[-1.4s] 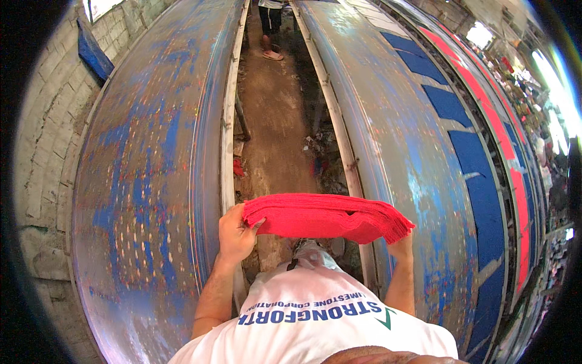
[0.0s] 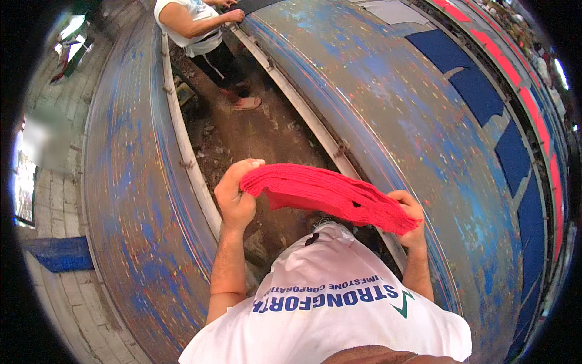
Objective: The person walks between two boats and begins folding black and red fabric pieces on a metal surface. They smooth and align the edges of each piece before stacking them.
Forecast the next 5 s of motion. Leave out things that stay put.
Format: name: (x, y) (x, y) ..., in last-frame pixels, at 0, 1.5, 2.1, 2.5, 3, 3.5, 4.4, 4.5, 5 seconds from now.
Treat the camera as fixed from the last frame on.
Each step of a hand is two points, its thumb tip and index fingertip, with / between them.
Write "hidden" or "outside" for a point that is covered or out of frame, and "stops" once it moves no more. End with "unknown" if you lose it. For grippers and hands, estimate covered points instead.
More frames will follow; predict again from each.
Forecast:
stack of red fabric pieces: (327, 194) (344, 97) (340, 92) (341, 91) (352, 70) (356, 75) (350, 83) (350, 81) (356, 84)
left hand: (255, 176)/(256, 165) (296, 100)/(307, 80) (282, 96)/(291, 90) (284, 104)/(298, 94) (312, 30)/(310, 15) (381, 3)/outside (306, 91)/(308, 87) (308, 92)/(312, 84) (312, 95)/(314, 89)
right hand: (380, 221)/(381, 207) (341, 143)/(357, 139) (344, 144)/(339, 126) (344, 125)/(347, 111) (404, 111)/(416, 105) (437, 64)/(444, 73) (338, 109)/(358, 106) (320, 89)/(333, 95) (322, 90)/(331, 99)

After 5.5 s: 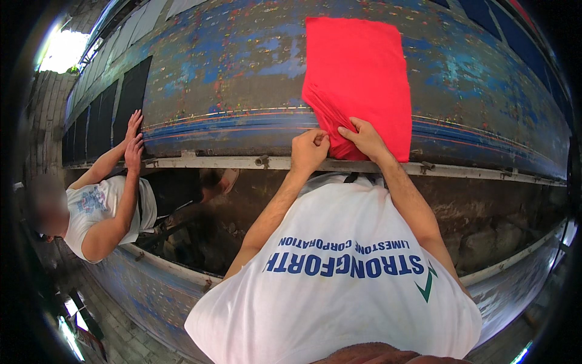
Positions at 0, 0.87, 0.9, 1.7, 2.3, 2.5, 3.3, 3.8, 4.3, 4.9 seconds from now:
stack of red fabric pieces: (358, 86) (353, 89) (353, 88) (395, 68) (499, 120) (520, 86) (449, 97) stops
left hand: (326, 135)/(323, 134) (318, 130)/(317, 123) (317, 126)/(320, 121) (367, 44)/(363, 32) (458, 55)/(458, 53) (497, 43)/(492, 37) (426, 138)/(422, 130) (436, 148)/(426, 136) (440, 145)/(426, 138) (417, 142)/(407, 129)
right hand: (338, 129)/(342, 126) (328, 143)/(334, 128) (323, 147)/(329, 132) (452, 115)/(445, 107) (539, 122)/(537, 108) (556, 104)/(553, 93) (455, 148)/(461, 131) (439, 139)/(436, 134) (438, 139)/(436, 137) (446, 131)/(442, 126)

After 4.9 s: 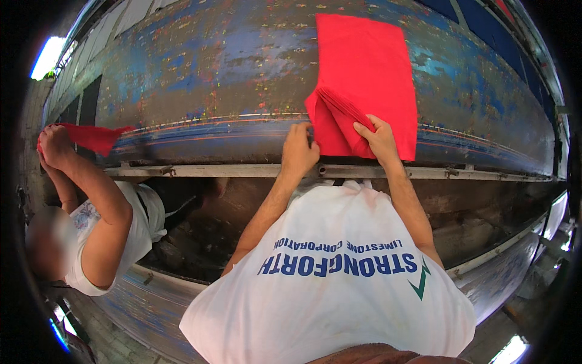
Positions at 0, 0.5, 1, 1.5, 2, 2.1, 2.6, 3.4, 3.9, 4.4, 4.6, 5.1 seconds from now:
stack of red fabric pieces: (366, 86) (368, 87) (385, 67) (299, 45) (180, 42) (202, 61) (231, 80) (231, 81) (225, 81) (216, 81) (292, 159) (485, 258)
left hand: (319, 138)/(309, 125) (340, 115)/(335, 102) (374, 54)/(373, 40) (164, 37)/(174, 24) (117, 76)/(126, 63) (150, 102)/(159, 88) (222, 120)/(219, 114) (208, 126)/(207, 123) (193, 119)/(183, 104) (150, 92)/(141, 58) (148, 162)/(108, 100) (487, 255)/(493, 216)
right hand: (354, 125)/(353, 119) (356, 158)/(350, 159) (448, 115)/(444, 104) (456, 63)/(454, 38) (287, 53)/(296, 32) (279, 103)/(289, 82) (228, 101)/(228, 104) (224, 114)/(226, 106) (202, 152)/(196, 124) (305, 120)/(313, 100) (397, 155)/(425, 143) (505, 262)/(513, 258)

